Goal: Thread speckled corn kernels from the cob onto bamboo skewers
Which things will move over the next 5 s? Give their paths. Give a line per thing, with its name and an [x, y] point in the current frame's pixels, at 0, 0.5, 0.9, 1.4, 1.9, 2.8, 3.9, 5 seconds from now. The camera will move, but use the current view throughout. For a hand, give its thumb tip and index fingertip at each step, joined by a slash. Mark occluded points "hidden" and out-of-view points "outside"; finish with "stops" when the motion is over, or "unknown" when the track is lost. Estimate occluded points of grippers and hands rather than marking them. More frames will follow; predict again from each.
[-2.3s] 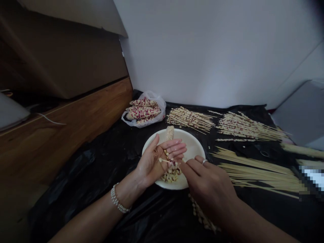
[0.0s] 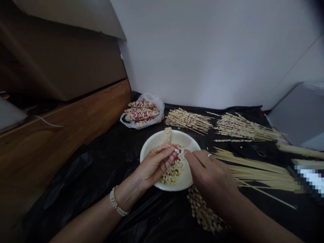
bamboo skewer with kernels: [223, 173] [211, 153] [198, 162] [205, 149] [208, 149] [210, 147] [220, 160] [223, 160]
handful of corn kernels: hidden hidden hidden hidden [172, 170] [172, 165] [169, 161] [168, 156]
left hand: [172, 149]/[173, 146] [158, 140]/[160, 135] [173, 150]/[174, 147] [178, 153]/[181, 145] [197, 202]/[191, 183] [186, 152]/[181, 163] [176, 145]/[181, 145] [172, 147]/[176, 148]
right hand: [194, 161]/[185, 154] [218, 164]/[209, 169] [205, 169]/[196, 171] [205, 156]/[199, 158] [209, 152]/[201, 147] [211, 149]/[206, 148] [195, 156]/[194, 146] [206, 161]/[194, 152]

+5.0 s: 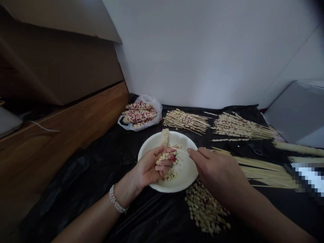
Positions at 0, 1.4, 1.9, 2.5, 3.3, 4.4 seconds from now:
bamboo skewer with kernels: [218, 161] [218, 161] [219, 162] [220, 169] [218, 172] [221, 168]
right hand: [201, 162]/[189, 153] [202, 162]/[191, 156] [201, 163]/[190, 155] [200, 163]/[190, 160] [196, 162]/[188, 158] [202, 163]/[195, 164]

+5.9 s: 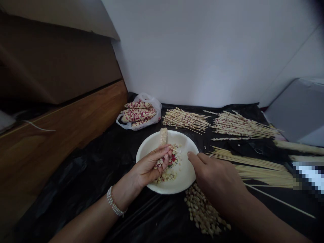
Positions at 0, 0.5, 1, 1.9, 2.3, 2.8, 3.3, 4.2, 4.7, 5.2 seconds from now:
bamboo skewer with kernels: [223, 173] [223, 178] [216, 181] [223, 174] [223, 173] [223, 175] [223, 174] [221, 181] [216, 182] [223, 176]
right hand: [203, 168]/[192, 167] [199, 167]/[189, 163] [195, 167]/[187, 164] [199, 164]/[192, 164] [200, 165]/[193, 164] [201, 167]/[193, 168] [202, 168]/[194, 168] [197, 170]/[186, 158] [195, 168]/[185, 162] [200, 164]/[192, 161]

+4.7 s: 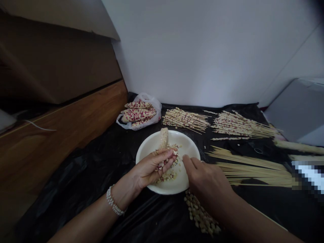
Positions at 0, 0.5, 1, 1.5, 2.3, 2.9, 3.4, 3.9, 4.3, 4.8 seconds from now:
bamboo skewer with kernels: [215, 182] [221, 175] [222, 175] [221, 177] [219, 180] [219, 179] [217, 182] [211, 173] [206, 159] [207, 159]
handful of corn kernels: [161, 165] [162, 163] [159, 164] [159, 164] [160, 164] [160, 163] [161, 164] [157, 159] [151, 155] [153, 157]
left hand: [171, 153]/[172, 150] [171, 156]/[174, 146] [168, 151]/[170, 144] [169, 151]/[169, 143] [169, 150]/[169, 145] [166, 150]/[167, 142] [168, 151]/[168, 145] [163, 145]/[164, 140] [155, 139]/[156, 135] [157, 144]/[157, 137]
right hand: [194, 168]/[185, 161] [199, 163]/[191, 161] [202, 168]/[192, 165] [200, 167]/[191, 167] [198, 168]/[190, 167] [196, 168]/[189, 168] [194, 169]/[187, 165] [198, 165]/[187, 155] [210, 163]/[216, 168] [215, 167]/[210, 176]

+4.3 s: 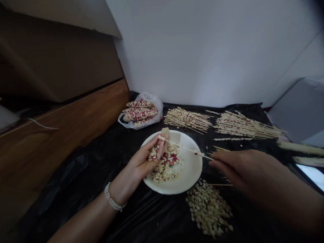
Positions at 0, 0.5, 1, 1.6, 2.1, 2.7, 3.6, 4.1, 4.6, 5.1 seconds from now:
bamboo skewer with kernels: [210, 159] [211, 160] [201, 161] [210, 172] [214, 164] [217, 161] [221, 159] [221, 160] stops
handful of corn kernels: [153, 155] [155, 157] [162, 164] [167, 168] [164, 162] [165, 162] [166, 163] [165, 165] stops
left hand: [157, 139]/[158, 134] [159, 143]/[159, 137] [168, 150]/[169, 144] [175, 155]/[177, 147] [164, 147]/[175, 148] [170, 153]/[174, 148] [174, 155]/[175, 147] [174, 154]/[175, 149] [174, 153]/[174, 149] [172, 154]/[172, 147]
right hand: [214, 163]/[220, 169] [219, 167]/[214, 177] [208, 167]/[204, 172] [196, 170]/[183, 152] [199, 165]/[188, 163] [204, 163]/[197, 164] [204, 160]/[200, 164] [205, 161]/[200, 166] [206, 162]/[197, 163] [205, 163]/[197, 164]

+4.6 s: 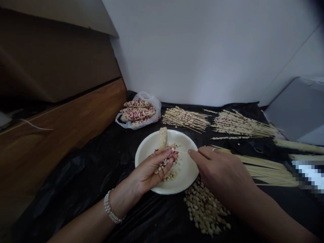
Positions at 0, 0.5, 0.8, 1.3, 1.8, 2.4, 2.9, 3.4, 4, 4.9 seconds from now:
bamboo skewer with kernels: [218, 160] [218, 162] [219, 162] [220, 168] [223, 177] [224, 167] [219, 165] [219, 165] [221, 167] [221, 170]
right hand: [203, 162]/[194, 163] [202, 162]/[194, 164] [202, 162]/[194, 164] [200, 164]/[190, 162] [193, 165]/[184, 153] [201, 161]/[193, 160] [201, 163]/[195, 168] [199, 163]/[193, 166] [203, 163]/[195, 166] [202, 166]/[191, 165]

